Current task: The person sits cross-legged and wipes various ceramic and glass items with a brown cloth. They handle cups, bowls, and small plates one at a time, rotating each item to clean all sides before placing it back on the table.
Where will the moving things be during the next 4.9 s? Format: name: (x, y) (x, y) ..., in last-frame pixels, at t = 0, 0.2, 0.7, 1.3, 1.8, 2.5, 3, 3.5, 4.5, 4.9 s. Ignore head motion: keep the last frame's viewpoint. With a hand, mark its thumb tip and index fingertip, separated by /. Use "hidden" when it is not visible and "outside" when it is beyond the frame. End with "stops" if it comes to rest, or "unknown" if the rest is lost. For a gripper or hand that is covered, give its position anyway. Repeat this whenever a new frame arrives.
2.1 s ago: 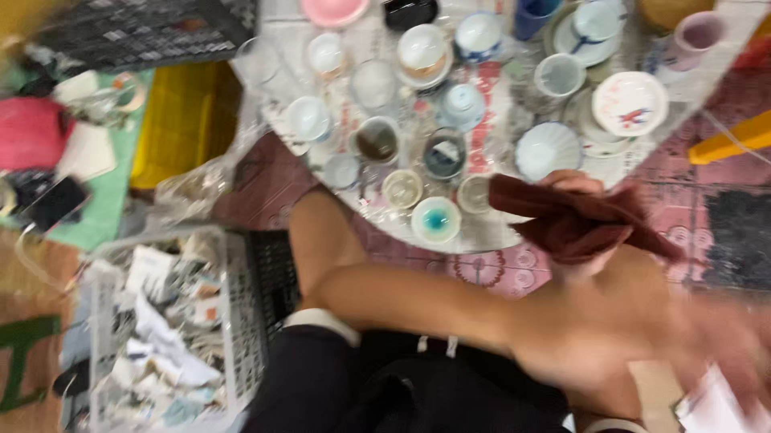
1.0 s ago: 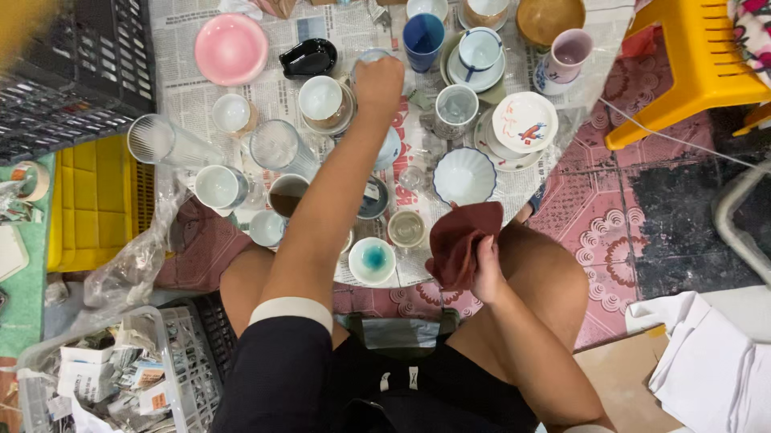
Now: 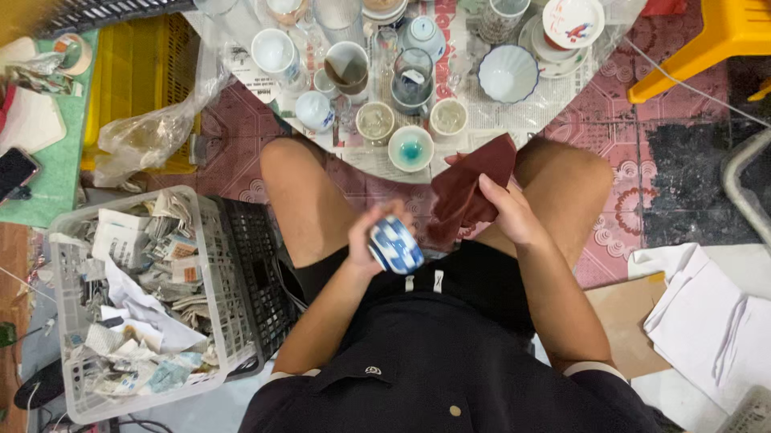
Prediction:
brown cloth: (470, 189) (451, 224) (430, 268) (439, 282) (368, 291) (419, 245) (408, 239) stops
blue and white checkered cup: (395, 244) (403, 263) (389, 271) (391, 275) (399, 249) (407, 220) (403, 215) (408, 210) (409, 212) (407, 217)
left hand: (373, 207)/(393, 217) (396, 238)/(407, 232) (394, 262)/(390, 260) (381, 244)/(404, 230) (367, 233)/(390, 221) (407, 226)/(411, 209) (401, 225)/(408, 207) (391, 210)/(416, 223) (400, 224)/(408, 199) (405, 234)/(408, 205)
right hand: (486, 174)/(462, 158) (452, 232)/(447, 198) (449, 268)/(449, 239) (467, 247)/(451, 233) (386, 291)/(398, 255) (409, 259)/(412, 239) (414, 245)/(411, 237) stops

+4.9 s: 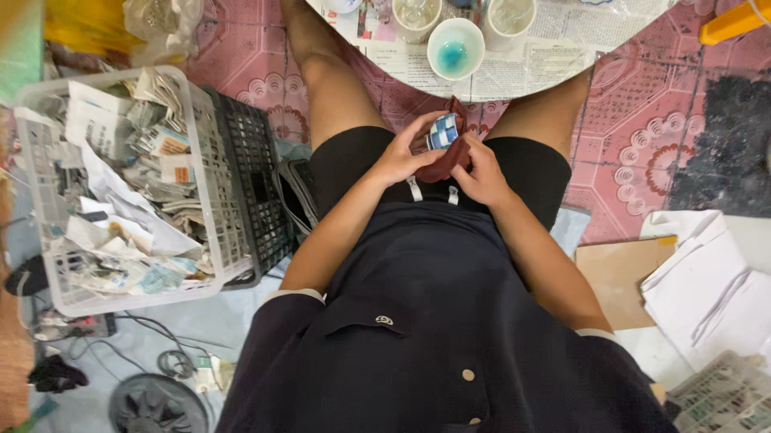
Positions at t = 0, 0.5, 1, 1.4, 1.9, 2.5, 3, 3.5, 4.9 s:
brown cloth: (447, 156) (446, 156) (442, 159) (438, 158) (521, 126) (441, 163) (444, 173) (449, 167) (461, 158)
blue and white checkered cup: (442, 132) (440, 133) (444, 133) (436, 131) (433, 145) (430, 140) (422, 154) (436, 143) (443, 143)
left hand: (441, 148)/(446, 117) (439, 150)/(440, 119) (436, 143)/(445, 126) (429, 128)/(446, 117) (415, 118)/(450, 138) (418, 151)/(435, 124) (407, 134)/(442, 135) (435, 151)/(442, 123) (438, 165)/(443, 122)
right hand: (450, 163)/(451, 153) (448, 168)/(449, 153) (450, 165)/(450, 156) (447, 164)/(446, 140) (526, 138)/(514, 111) (441, 187)/(444, 151) (450, 191)/(438, 171) (452, 185)/(444, 156) (458, 181)/(450, 161)

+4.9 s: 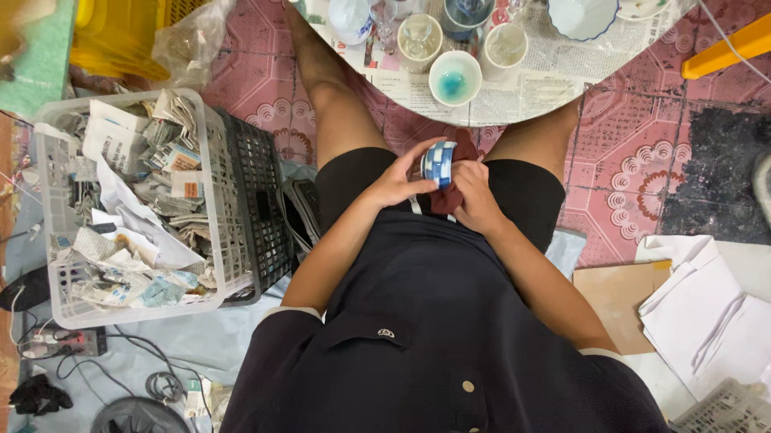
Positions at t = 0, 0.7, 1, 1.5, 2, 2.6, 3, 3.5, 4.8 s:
brown cloth: (455, 178) (450, 183) (449, 180) (448, 179) (447, 181) (448, 180) (445, 184) (488, 167) (517, 169)
blue and white checkered cup: (438, 164) (437, 162) (433, 166) (436, 163) (432, 167) (432, 164) (427, 165) (416, 172) (411, 146)
left hand: (433, 184)/(439, 144) (426, 177)/(433, 150) (429, 157)/(440, 160) (428, 154)/(441, 166) (428, 160)/(436, 153) (430, 175)/(435, 145) (422, 148)/(439, 147) (386, 143)/(441, 153) (376, 119)/(438, 127)
right hand: (453, 200)/(445, 181) (448, 198)/(444, 183) (448, 201)/(440, 181) (447, 196)/(442, 178) (450, 202)/(439, 184) (450, 200)/(438, 178) (448, 200)/(443, 174) (508, 170)/(486, 149) (607, 175)/(591, 170)

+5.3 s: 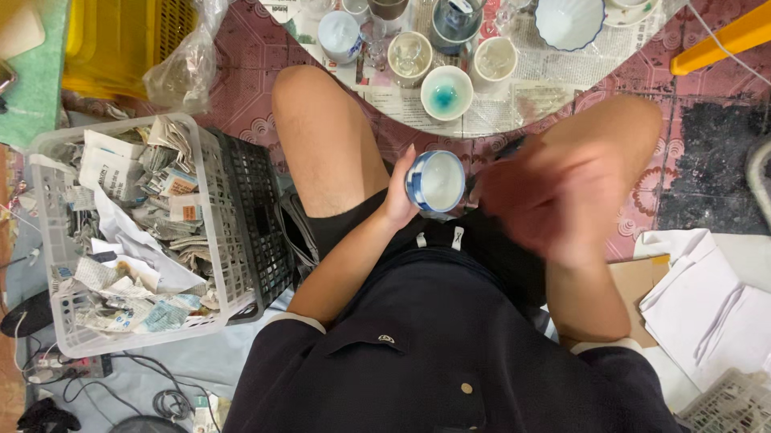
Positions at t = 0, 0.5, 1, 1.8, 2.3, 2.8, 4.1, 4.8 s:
brown cloth: (524, 198) (426, 176) (465, 216) (411, 175) (443, 163) (418, 174) (509, 26) (527, 1)
blue and white checkered cup: (435, 182) (421, 157) (437, 179) (448, 156) (425, 201) hidden hidden (499, 18)
left hand: (408, 146)/(453, 156) (395, 147)/(444, 160) (413, 148)/(454, 159) (403, 146)/(444, 139) (394, 169)/(428, 156) (440, 164)/(460, 151) (491, 21)/(505, 17) (497, 1)/(504, 14)
right hand: (558, 186)/(531, 188) (429, 215)/(427, 179) (491, 204)/(473, 188) (435, 183)/(449, 169) (462, 151)/(479, 137) (433, 221)/(433, 197) (492, 78)/(493, 49) (502, 53)/(504, 8)

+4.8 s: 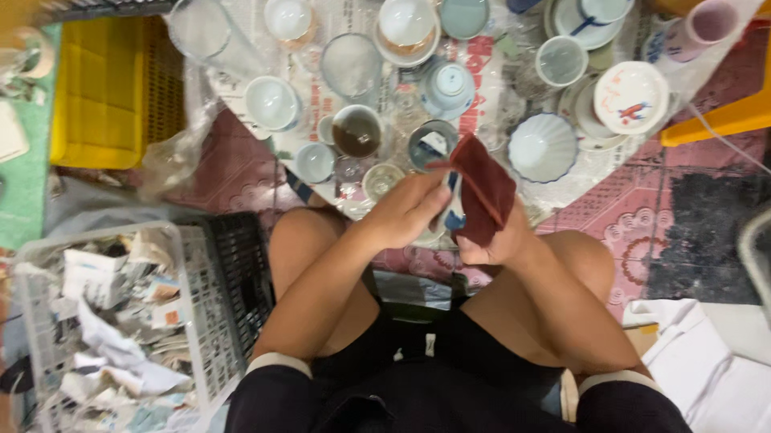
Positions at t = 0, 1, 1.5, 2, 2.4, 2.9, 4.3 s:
brown cloth: (481, 189) (456, 223) (491, 201) (474, 218) (489, 195) (484, 219) (507, 229)
blue and white checkered cup: (454, 201) (471, 202) (472, 217) (459, 216) (468, 215) (478, 212) (466, 216)
left hand: (449, 194)/(462, 183) (443, 190)/(464, 190) (473, 253)/(484, 177) (453, 194)/(458, 206) (472, 254)/(476, 178) (467, 215)/(484, 192) (465, 236)/(478, 175)
right hand: (457, 238)/(458, 195) (448, 254)/(441, 224) (490, 222)/(472, 200) (450, 262)/(451, 226) (486, 223)/(469, 182) (460, 260)/(458, 206) (475, 237)/(477, 234)

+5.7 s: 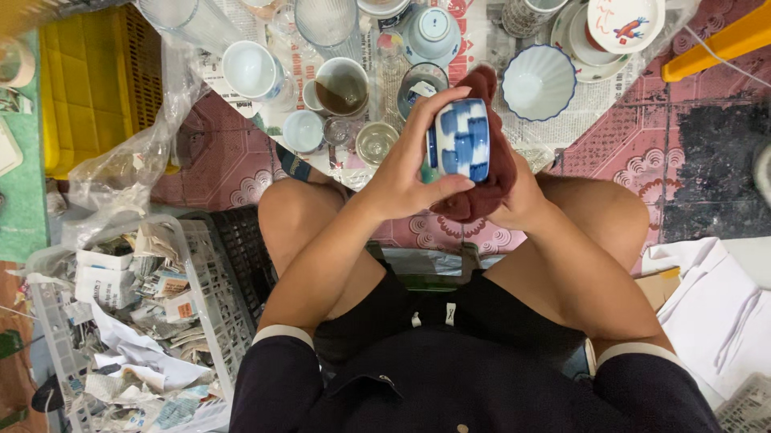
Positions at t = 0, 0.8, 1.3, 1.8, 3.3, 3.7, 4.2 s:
brown cloth: (492, 162) (480, 158) (512, 145) (527, 121) (702, 86) (668, 90) (591, 132)
blue and white checkered cup: (459, 141) (451, 144) (473, 151) (470, 158) (598, 92) (592, 85) (586, 76)
left hand: (470, 184)/(458, 95) (435, 130)/(457, 103) (471, 188)/(484, 138) (469, 199)/(413, 108) (552, 124)/(566, 60) (556, 127)/(568, 61) outside
right hand: (448, 199)/(461, 121) (436, 212)/(446, 142) (495, 130)/(515, 124) (575, 145)/(522, 79) (757, 125)/(743, 69) (730, 127)/(710, 73) (649, 175)/(616, 110)

